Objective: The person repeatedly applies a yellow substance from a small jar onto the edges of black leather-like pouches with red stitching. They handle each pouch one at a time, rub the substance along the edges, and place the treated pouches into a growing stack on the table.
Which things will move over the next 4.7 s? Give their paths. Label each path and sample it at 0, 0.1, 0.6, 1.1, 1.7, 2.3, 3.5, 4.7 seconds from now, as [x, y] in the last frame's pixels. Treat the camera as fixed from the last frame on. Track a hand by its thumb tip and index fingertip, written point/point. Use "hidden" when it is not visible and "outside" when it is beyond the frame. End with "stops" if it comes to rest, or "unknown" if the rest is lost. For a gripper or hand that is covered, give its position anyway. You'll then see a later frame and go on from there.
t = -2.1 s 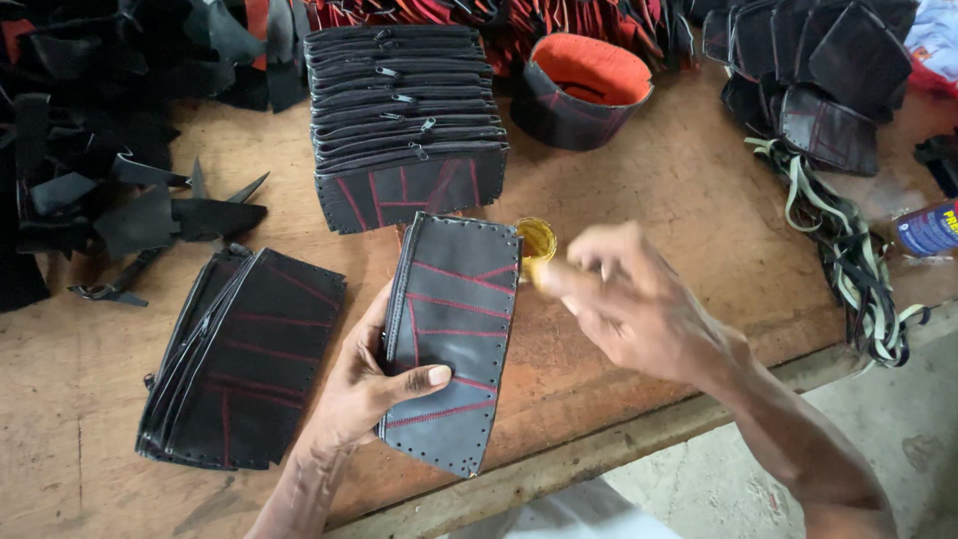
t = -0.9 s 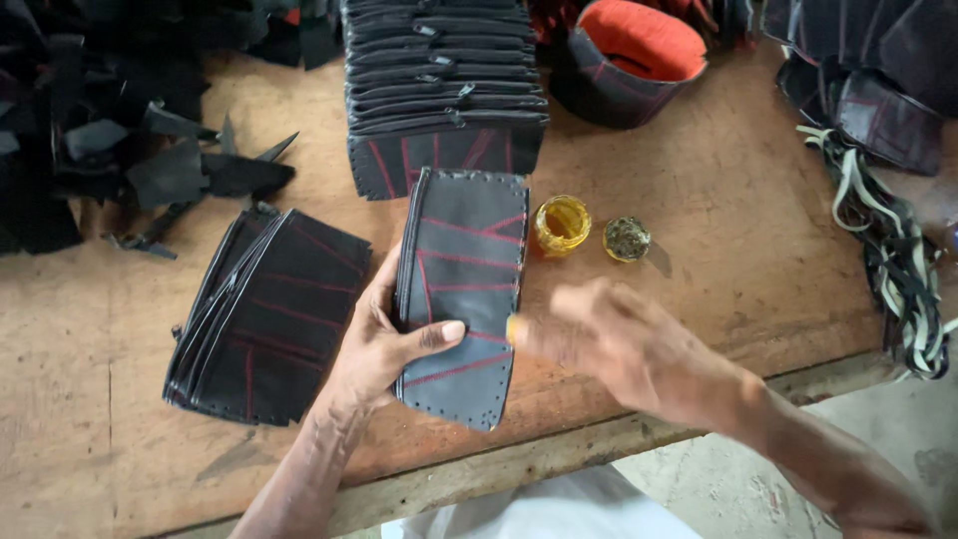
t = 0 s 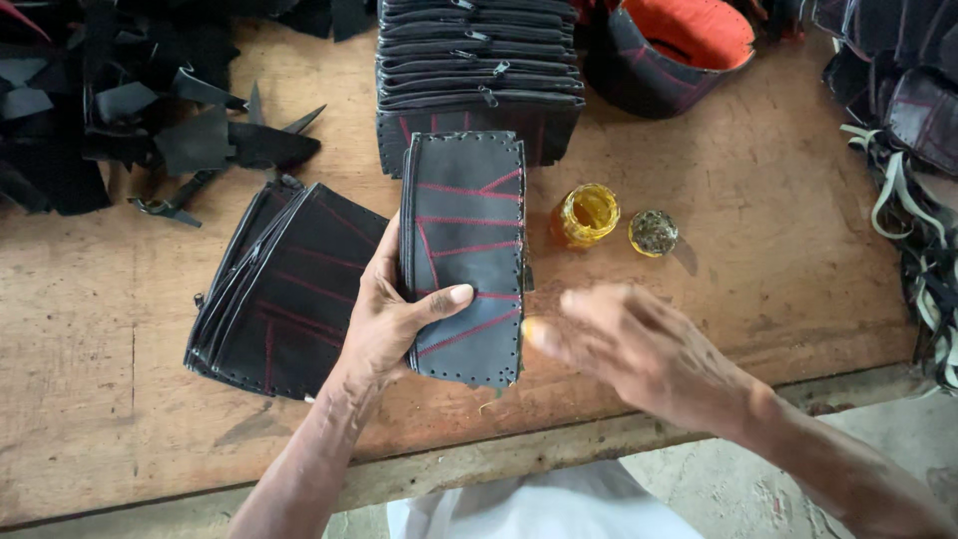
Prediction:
black zip pouch with red stitching: [464, 258] [463, 259] [453, 249] [446, 248] [451, 320] [480, 338] [471, 337] [448, 298]
left hand: [473, 296]/[439, 199] [472, 294]/[438, 197] [466, 284]/[430, 196] [434, 269]/[415, 212] [442, 321]/[442, 289] [479, 361]/[460, 335] [474, 361]/[452, 337] [442, 310]/[429, 300]
right hand: [588, 356]/[534, 343] [600, 338]/[532, 324] [586, 386]/[530, 376] [599, 354]/[570, 321] [607, 279]/[592, 229] [623, 340]/[648, 252] [574, 391]/[576, 252] [536, 376]/[514, 313]

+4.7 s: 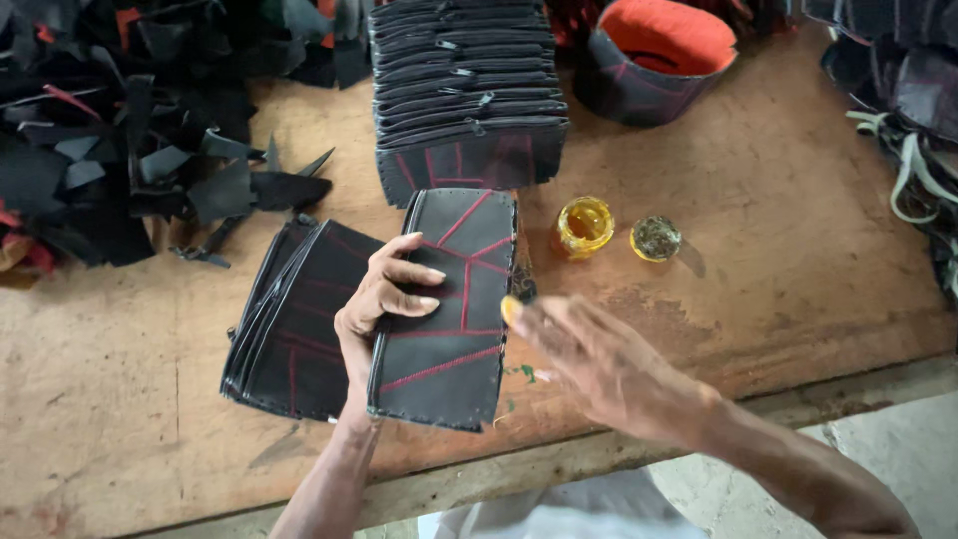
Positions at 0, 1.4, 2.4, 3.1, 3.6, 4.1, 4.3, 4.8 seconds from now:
black zip pouch with red stitching: [445, 307] [421, 288] [395, 268] [387, 277] [386, 284] [377, 293] [377, 317] [406, 341]
left hand: [440, 319]/[427, 310] [425, 305]/[406, 298] [425, 305]/[412, 261] [442, 309]/[414, 272] [451, 308]/[426, 274] [443, 307]/[420, 277] [446, 309]/[430, 293] [451, 303]/[443, 278]
right hand: [541, 376]/[509, 316] [539, 410]/[485, 400] [621, 286]/[607, 243] [545, 362]/[553, 240] [565, 294]/[544, 244] [543, 336]/[536, 232] [541, 353]/[536, 236] [602, 358]/[526, 242]

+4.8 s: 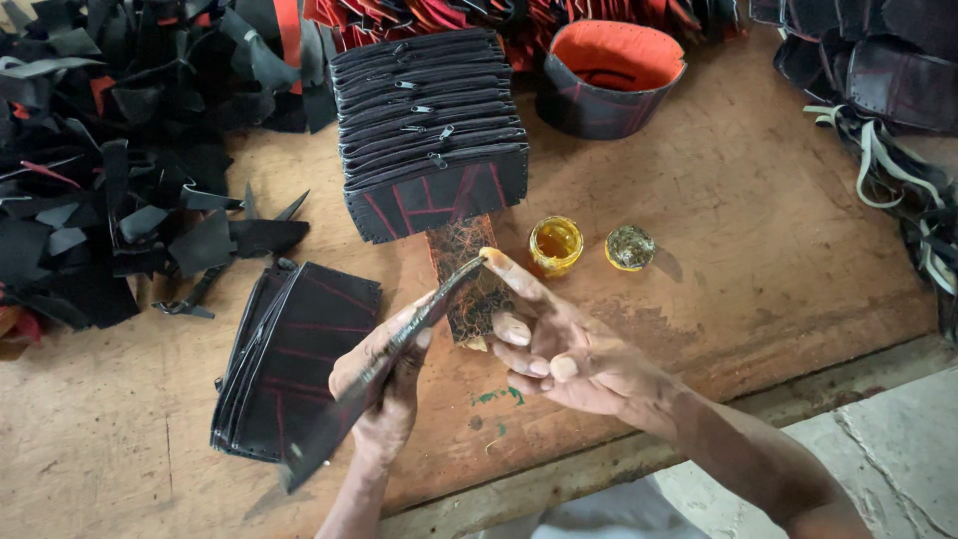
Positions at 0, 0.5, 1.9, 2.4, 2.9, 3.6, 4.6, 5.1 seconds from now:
black zip pouch with red stitching: [380, 374] [323, 311] [334, 339] [345, 376] [344, 306] [349, 294] [354, 305] [357, 308]
left hand: [422, 332]/[411, 309] [382, 331]/[346, 295] [408, 345]/[382, 320] [413, 344]/[400, 317] [394, 339]/[350, 302] [390, 335]/[365, 305] [397, 353]/[380, 312] [403, 354]/[379, 312]
right hand: [561, 375]/[487, 265] [529, 372]/[526, 283] [511, 372]/[494, 273] [552, 399]/[488, 271] [679, 326]/[638, 182] [515, 345]/[492, 297] [577, 296]/[553, 248] [575, 269]/[595, 187]

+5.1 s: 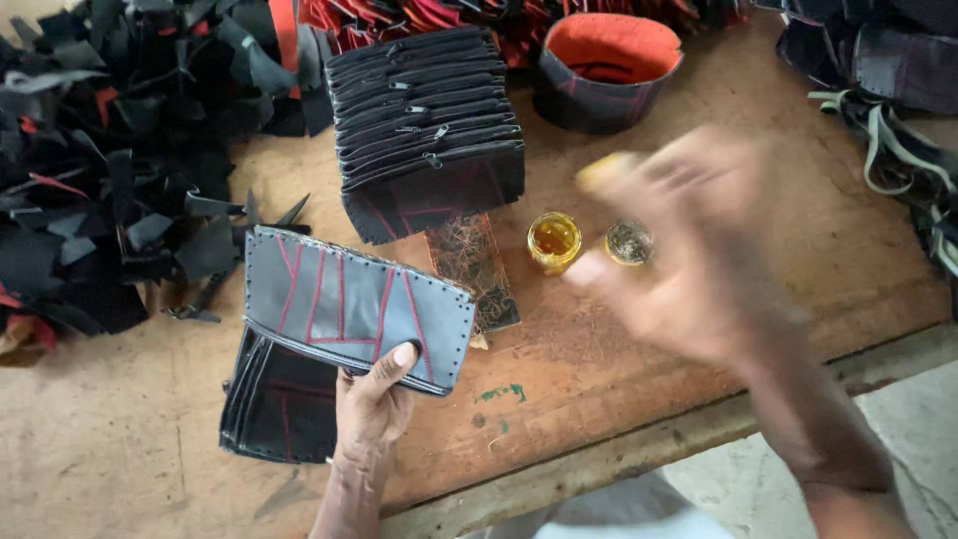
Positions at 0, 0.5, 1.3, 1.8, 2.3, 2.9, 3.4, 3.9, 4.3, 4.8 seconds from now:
black zip pouch with red stitching: [358, 307] [377, 300] [378, 293] [375, 292] [382, 293] [372, 297] [363, 296] [370, 298] [372, 300] [355, 296]
left hand: [404, 352]/[381, 310] [399, 334]/[392, 292] [401, 322]/[398, 287] [403, 326]/[392, 285] [403, 323]/[391, 282] [394, 318]/[384, 278] [392, 312]/[379, 276] [393, 320]/[381, 282] [400, 327]/[387, 284] [422, 334]/[384, 290]
right hand: [568, 264]/[586, 180] [499, 384]/[467, 282] [594, 277]/[560, 229] [594, 280]/[571, 240] [521, 379]/[489, 267] [491, 362]/[435, 366] [492, 339]/[437, 346] [517, 283]/[464, 253] [496, 317]/[452, 310] [532, 302]/[490, 284]

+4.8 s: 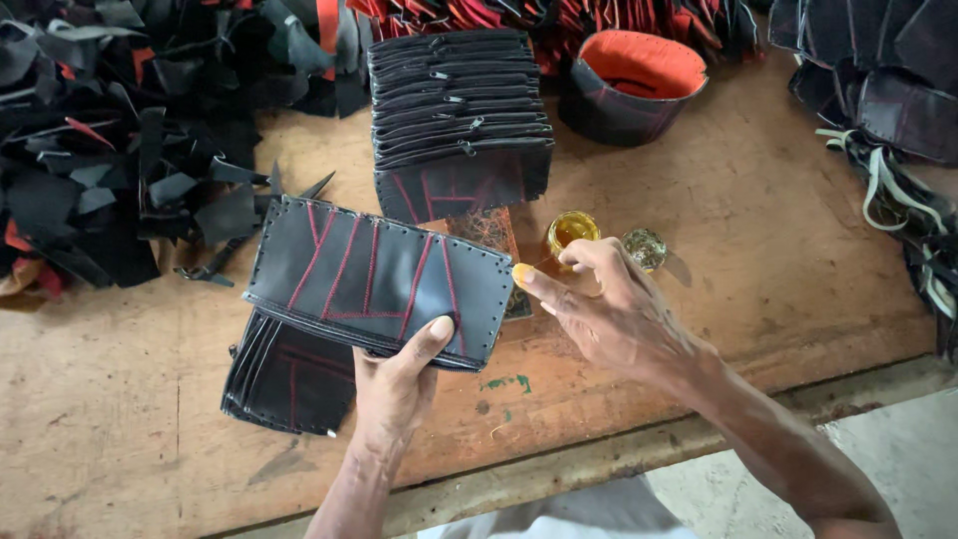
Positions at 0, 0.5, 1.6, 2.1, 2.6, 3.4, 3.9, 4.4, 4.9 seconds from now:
black zip pouch with red stitching: [380, 281] [375, 278] [370, 277] [364, 278] [363, 275] [356, 381] [323, 394] [321, 408] [319, 403]
left hand: [443, 326]/[409, 279] [446, 324]/[417, 282] [440, 318]/[398, 274] [433, 313]/[389, 271] [432, 310]/[390, 269] [372, 324]/[385, 333] [353, 326]/[358, 338] [355, 337]/[354, 352] [348, 333]/[352, 349]
right hand: [554, 305]/[522, 281] [550, 298]/[517, 291] [540, 326]/[499, 305] [529, 339]/[488, 330] [535, 354]/[484, 345] [583, 270]/[595, 242] [524, 441]/[489, 344] [506, 438]/[478, 345] [507, 457]/[467, 388]

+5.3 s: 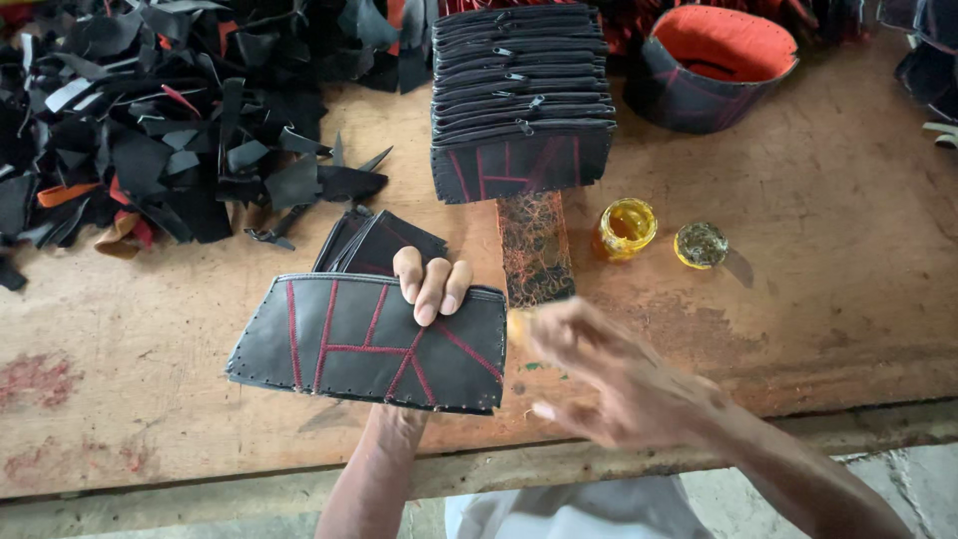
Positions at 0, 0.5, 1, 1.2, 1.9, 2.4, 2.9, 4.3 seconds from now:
black zip pouch with red stitching: [374, 343] [370, 335] [358, 331] [361, 329] [545, 170] [558, 146] [540, 162] [532, 171]
left hand: [403, 283]/[405, 299] [396, 276]/[400, 290] [383, 270]/[391, 284] [387, 271]/[393, 285] [474, 187]/[467, 156] [497, 147]/[505, 118] [495, 160]/[509, 137] [506, 122]/[489, 70]
right hand: [537, 415]/[517, 362] [535, 367]/[510, 332] [536, 413]/[497, 405] [532, 400]/[502, 386] [568, 409]/[532, 377] [592, 400]/[554, 369] [592, 386]/[566, 358] [623, 278]/[695, 165]

